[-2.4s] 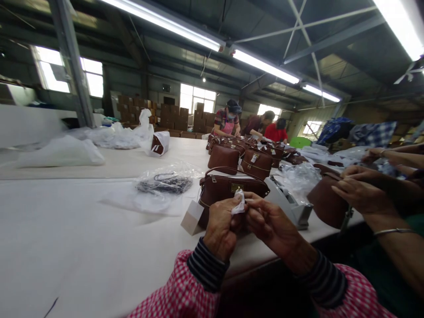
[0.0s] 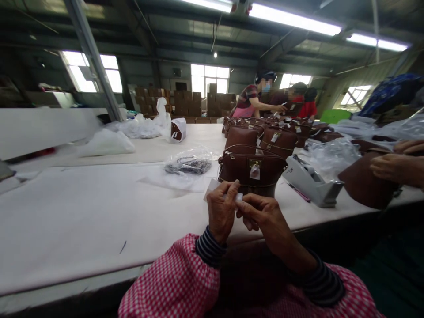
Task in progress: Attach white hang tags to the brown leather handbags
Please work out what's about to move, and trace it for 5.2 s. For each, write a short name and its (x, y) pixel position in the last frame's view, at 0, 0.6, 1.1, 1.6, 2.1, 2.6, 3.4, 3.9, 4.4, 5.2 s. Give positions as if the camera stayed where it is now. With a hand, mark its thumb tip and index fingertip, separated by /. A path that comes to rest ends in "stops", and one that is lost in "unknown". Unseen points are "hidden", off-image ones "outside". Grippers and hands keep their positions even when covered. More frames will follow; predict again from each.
small white paper strip: (238, 198) (231, 201) (232, 198) (232, 200) (223, 197) (222, 201) (218, 198) (213, 206) (214, 206) (222, 194)
left hand: (237, 181)/(240, 190) (236, 185)/(234, 200) (229, 183)/(230, 199) (233, 186)/(230, 202) (218, 180)/(222, 196) (215, 180)/(218, 193) (210, 180)/(220, 202) (204, 177)/(212, 198) (204, 177)/(208, 196) (224, 188)/(223, 194)
right hand: (237, 201)/(240, 215) (234, 199)/(241, 211) (231, 201)/(236, 214) (228, 203)/(234, 212) (225, 201)/(229, 208) (227, 203)/(231, 213) (228, 198)/(231, 204) (217, 211)/(222, 214) (219, 209)/(223, 216) (228, 190)/(232, 200)

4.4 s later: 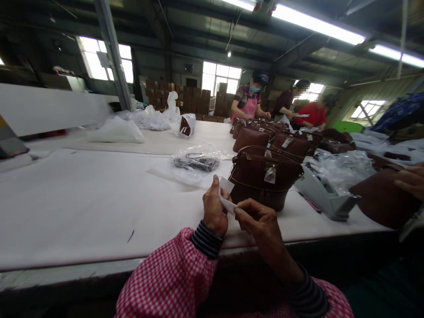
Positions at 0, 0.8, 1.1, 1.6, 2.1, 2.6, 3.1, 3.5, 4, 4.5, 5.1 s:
brown leather handbag: (265, 179) (265, 179) (265, 179) (265, 179) (265, 179) (265, 180) (271, 177) (276, 179) (277, 179) (276, 180) (274, 182)
small white paper strip: (227, 205) (238, 194) (236, 192) (246, 191) (236, 176) (237, 160) (241, 158) (242, 157) (243, 157) (242, 157) (240, 156)
left hand: (219, 175)/(220, 195) (241, 188)/(238, 194) (237, 186)/(236, 196) (243, 191)/(244, 195) (237, 177)/(232, 182) (237, 161)/(234, 163) (240, 160)/(235, 159) (239, 161)/(236, 160) (239, 156)/(236, 156) (239, 155)/(241, 155) (238, 153)/(242, 152)
right hand: (234, 209)/(237, 216) (245, 190)/(246, 201) (240, 194)/(242, 202) (248, 192)/(248, 192) (254, 170)/(254, 170) (247, 151)/(247, 153) (246, 154)/(242, 153) (249, 153)/(243, 153) (248, 153)/(246, 154) (247, 154)/(245, 156) (245, 155)/(243, 156)

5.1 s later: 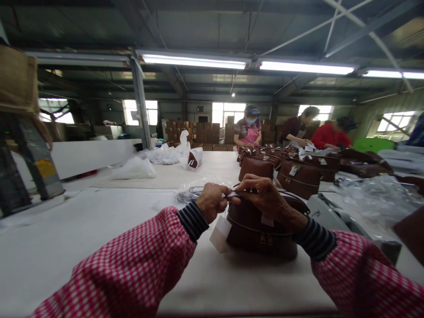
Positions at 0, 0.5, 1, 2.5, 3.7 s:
right hand: (236, 193)/(235, 194) (234, 197)/(234, 192) (238, 191)/(239, 196) (238, 192)/(236, 191) (239, 194)/(244, 201)

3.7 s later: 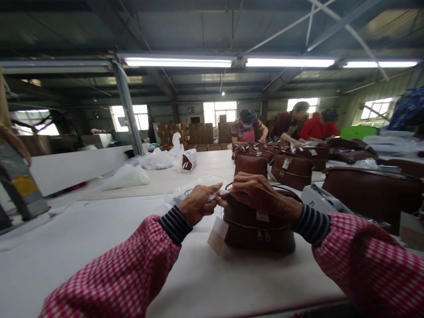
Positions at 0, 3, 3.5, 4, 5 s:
brown leather handbag: (259, 223) (258, 217) (258, 218) (259, 218) (245, 224)
piece of clear tape: hidden hidden (388, 223) outside hidden
left hand: (222, 184)/(223, 195) (230, 192)/(232, 198) (230, 196)/(230, 199) (232, 193)/(233, 198) (229, 198)/(235, 207)

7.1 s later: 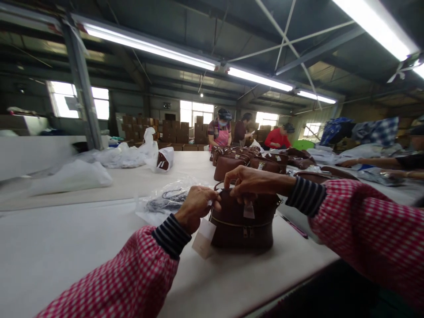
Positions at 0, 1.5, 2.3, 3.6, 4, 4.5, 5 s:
brown leather handbag: (244, 220) (249, 220) (251, 216) (246, 217) (229, 211) (225, 205) (225, 205)
small white paper strip: hidden hidden (217, 192) (221, 192) (203, 182) stops
left hand: (218, 197)/(221, 201) (221, 191)/(220, 197) (218, 196)/(220, 205) (221, 205)/(222, 210) (214, 210)/(214, 215) (199, 216)/(212, 233) (204, 223)/(213, 248)
right hand: (230, 195)/(226, 192) (217, 191)/(212, 181) (225, 195)/(218, 192) (270, 209)/(262, 206) (247, 217)/(244, 210) (247, 224)/(246, 216) (210, 245)/(204, 246)

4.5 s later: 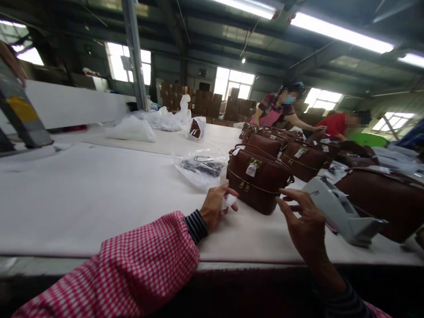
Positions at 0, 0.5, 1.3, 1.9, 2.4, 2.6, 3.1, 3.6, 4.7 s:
brown leather handbag: (256, 180) (256, 180) (256, 180) (256, 180) (256, 180) (256, 180) (255, 178) (262, 182) (283, 203)
small white paper strip: (237, 151) (237, 151) (237, 151) (237, 151) (237, 151) (237, 151) (237, 150) (238, 151) (260, 161)
small white paper strip: (229, 201) (230, 204) (240, 201) (241, 201) (239, 198) (242, 199) (276, 174) (274, 178) (320, 207)
left hand: (229, 179)/(238, 197) (233, 186)/(237, 208) (236, 191)/(236, 198) (241, 192)/(232, 201) (243, 200)/(240, 200) (241, 198)/(237, 200) (245, 187)/(242, 189) (250, 188)/(245, 191) (241, 179)/(238, 182)
right hand: (276, 198)/(276, 191) (237, 204)/(231, 203) (251, 201)/(255, 211) (247, 201)/(247, 207) (244, 200)/(243, 204) (247, 199)/(247, 203) (283, 177)/(283, 178) (284, 180)/(283, 181) (327, 204)/(326, 203)

